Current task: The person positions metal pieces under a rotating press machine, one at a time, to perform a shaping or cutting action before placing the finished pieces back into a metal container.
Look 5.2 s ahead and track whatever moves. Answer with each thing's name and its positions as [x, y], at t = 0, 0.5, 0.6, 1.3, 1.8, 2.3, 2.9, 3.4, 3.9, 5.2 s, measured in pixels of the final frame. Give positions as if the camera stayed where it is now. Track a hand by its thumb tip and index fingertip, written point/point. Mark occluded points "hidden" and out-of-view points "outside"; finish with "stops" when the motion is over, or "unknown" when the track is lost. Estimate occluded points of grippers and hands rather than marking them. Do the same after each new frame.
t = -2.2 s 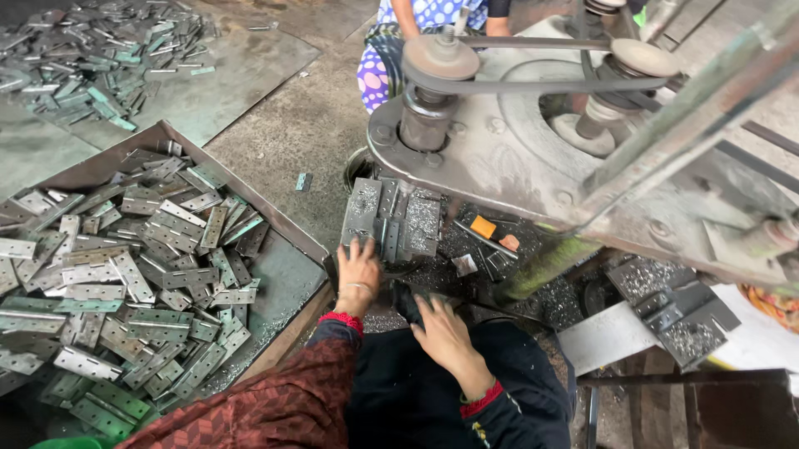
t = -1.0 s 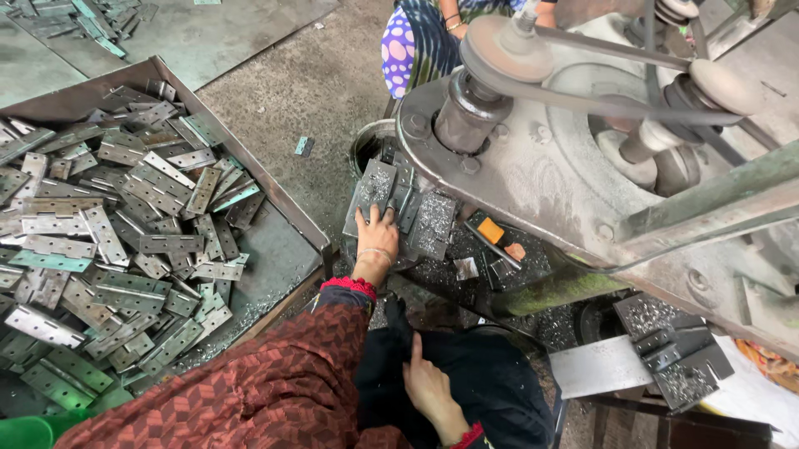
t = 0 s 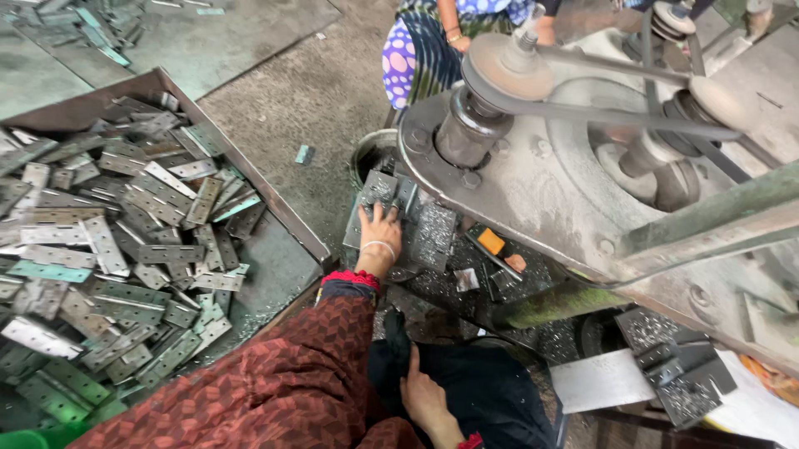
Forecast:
steel hinge: [404, 198] [399, 236] [400, 241] [414, 259] [395, 246] [399, 224] [406, 214] [408, 206] [407, 197] hidden
black machine lever handle: [397, 339] [408, 324] [407, 324] [414, 326] [414, 326] [400, 324] [396, 331] [398, 332] [396, 335] [398, 321]
left hand: [395, 231]/[396, 218] [384, 274]/[385, 260] [381, 280]/[381, 270] [391, 249]/[389, 248] [378, 259]/[378, 240] [392, 253]/[390, 242] [394, 239]/[394, 230] [397, 237]/[396, 227] [402, 233]/[398, 223] [227, 294]/[221, 284]
right hand: [401, 381]/[419, 344] [416, 354]/[429, 321] [415, 351]/[429, 318] [438, 279]/[449, 257] [410, 271]/[412, 258] [402, 356]/[417, 316] [394, 357]/[413, 323] [396, 356]/[415, 322] [395, 357]/[413, 325] [402, 342]/[415, 310]

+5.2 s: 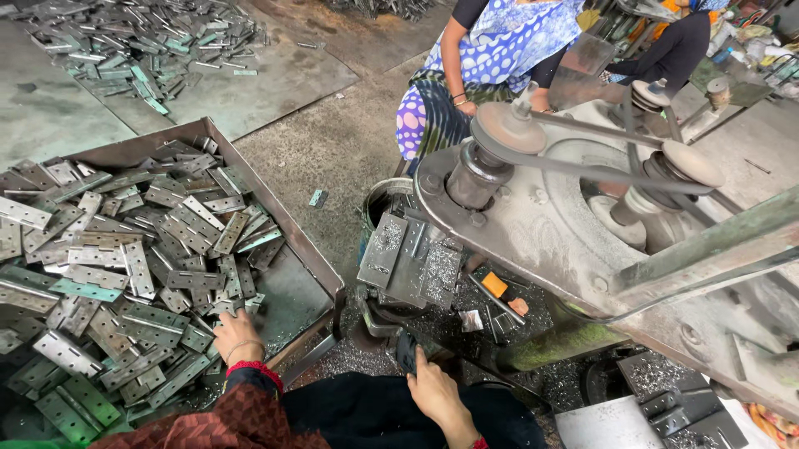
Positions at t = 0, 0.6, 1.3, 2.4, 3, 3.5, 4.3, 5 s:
steel hinge: [235, 307] [332, 283] [395, 299] [403, 300] [410, 273] [418, 259] [417, 250] [422, 250]
black machine lever handle: [407, 353] [412, 356] [418, 354] [421, 354] [416, 354] [414, 356] [404, 370] [411, 366]
left hand: [244, 320]/[240, 310] [313, 280]/[295, 259] [386, 315]/[360, 300] [403, 319]/[396, 289] [399, 300]/[398, 290] [406, 289]/[405, 278] [409, 272]/[408, 266] [410, 271]/[409, 262]
right hand: [409, 375]/[423, 345] [414, 379]/[426, 347] [416, 377]/[430, 345] [419, 376]/[433, 344] [414, 380]/[428, 342] [412, 385]/[428, 348] [401, 399]/[420, 363] [408, 398]/[425, 360]

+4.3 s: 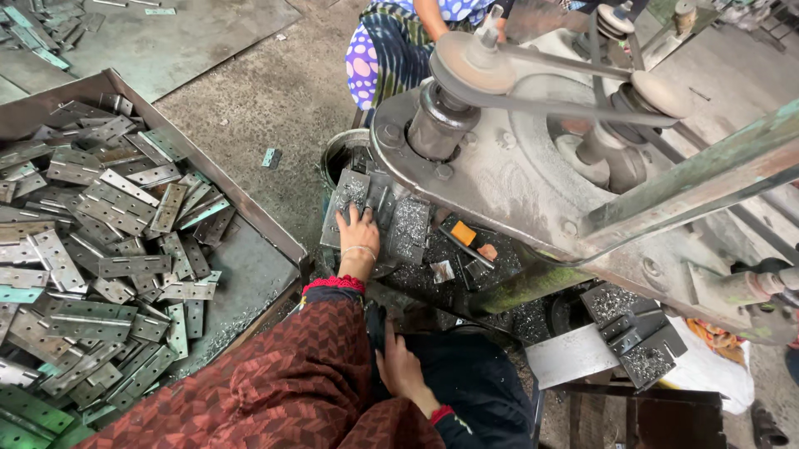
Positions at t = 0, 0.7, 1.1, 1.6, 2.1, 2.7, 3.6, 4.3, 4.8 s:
steel hinge: [378, 206] [383, 206] [373, 236] [368, 236] [395, 258] [368, 232] [375, 209] [373, 194] [247, 231]
black machine lever handle: [376, 328] [382, 323] [387, 312] [388, 311] [393, 325] [375, 302] [376, 313] [373, 322] [381, 314]
left hand: [372, 230]/[370, 223] [373, 228]/[371, 219] [369, 267]/[366, 255] [366, 257]/[367, 243] [378, 253]/[383, 244] [359, 259]/[357, 246] [365, 232]/[364, 226] [369, 228]/[367, 218] [269, 258]/[261, 238]
right hand: [376, 354]/[391, 319] [383, 352]/[396, 315] [391, 333]/[399, 301] [391, 331]/[399, 296] [419, 267]/[425, 253] [379, 308]/[389, 280] [382, 340]/[392, 305] [375, 349]/[389, 314] [383, 334]/[395, 302]

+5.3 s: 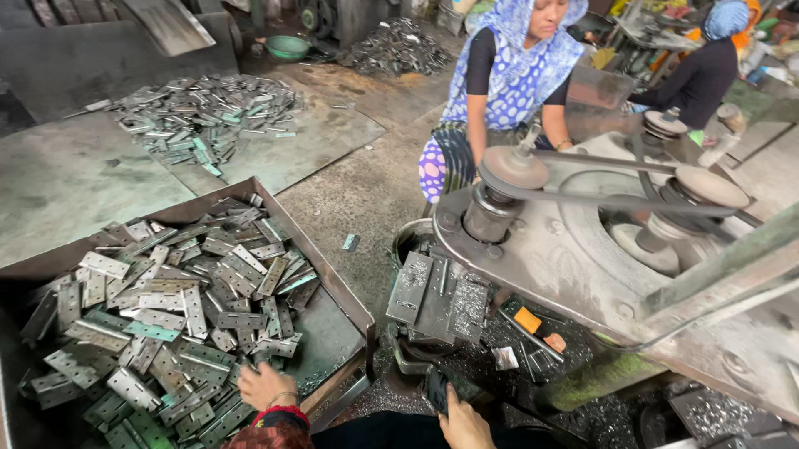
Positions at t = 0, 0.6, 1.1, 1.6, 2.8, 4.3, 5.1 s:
steel hinge: hidden hidden hidden hidden [347, 319] [445, 298] [448, 295]
black machine lever handle: [438, 390] [444, 395] [439, 391] [442, 386] [434, 391] [443, 391] [440, 412]
left hand: [276, 376]/[262, 362] [273, 360]/[254, 354] unknown
right hand: [439, 418]/[452, 380] [446, 428]/[460, 393] [439, 421]/[451, 387] [439, 416]/[449, 384] [438, 419]/[450, 383] [444, 421]/[459, 386] [437, 440]/[456, 401]

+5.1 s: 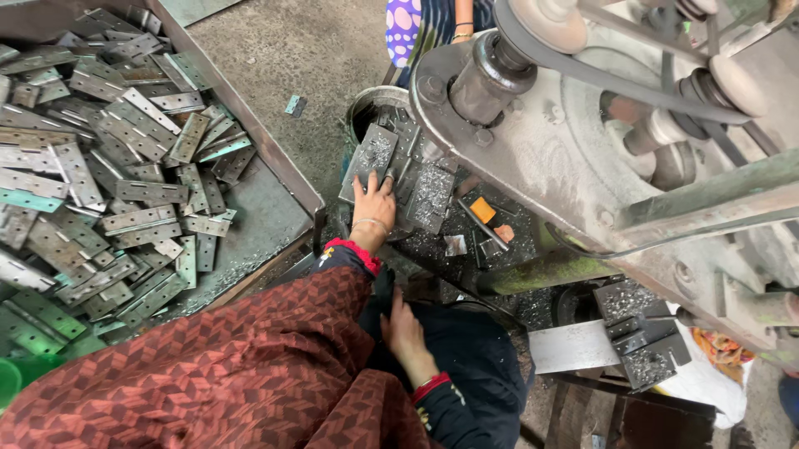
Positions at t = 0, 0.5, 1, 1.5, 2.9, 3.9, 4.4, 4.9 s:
steel hinge: [401, 178] [402, 168] [404, 158] [391, 199] [391, 193] [396, 185] [398, 183] [400, 174]
black machine lever handle: [385, 293] [385, 292] [382, 289] [388, 273] [391, 267] [388, 279] [387, 286] [385, 286]
left hand: [389, 202]/[388, 194] [389, 198]/[388, 188] [395, 189]/[393, 176] [373, 235]/[374, 224] [378, 222]/[379, 211] [388, 212]/[385, 206] [390, 212]/[387, 206] [388, 200]/[386, 196]
right hand: [380, 317]/[401, 283] [381, 317]/[400, 285] [378, 316]/[398, 285] [389, 300]/[404, 266] [394, 268]/[404, 242] [388, 307]/[406, 271] [384, 314]/[404, 281] [383, 313]/[403, 278]

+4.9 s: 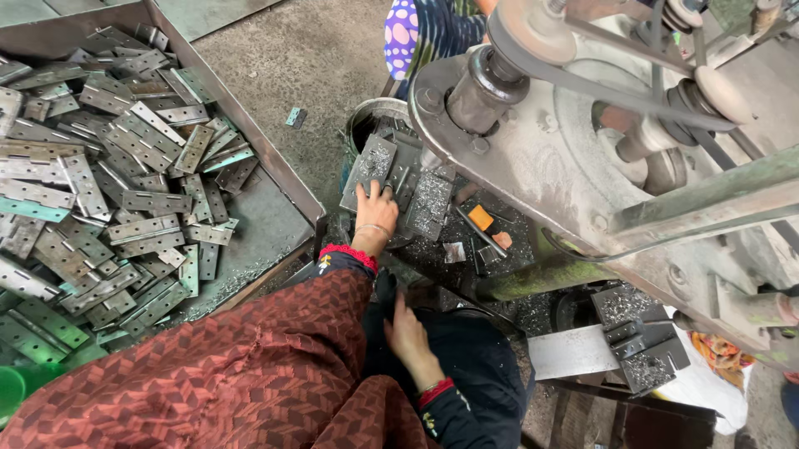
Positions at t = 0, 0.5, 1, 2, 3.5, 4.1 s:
steel hinge: hidden hidden hidden [202, 204] [390, 210] [394, 196]
black machine lever handle: [386, 296] [384, 297] [376, 309] [392, 284] [386, 281] [385, 289]
left hand: [389, 211]/[387, 206] [385, 212]/[383, 202] [380, 211]/[379, 200] [223, 232]/[228, 220] [381, 231]/[377, 220] [381, 220]/[382, 211]
right hand: [384, 322]/[404, 288] [381, 324]/[400, 290] [373, 337]/[392, 302] [394, 308]/[408, 275] [387, 308]/[402, 275] [386, 316]/[403, 280]

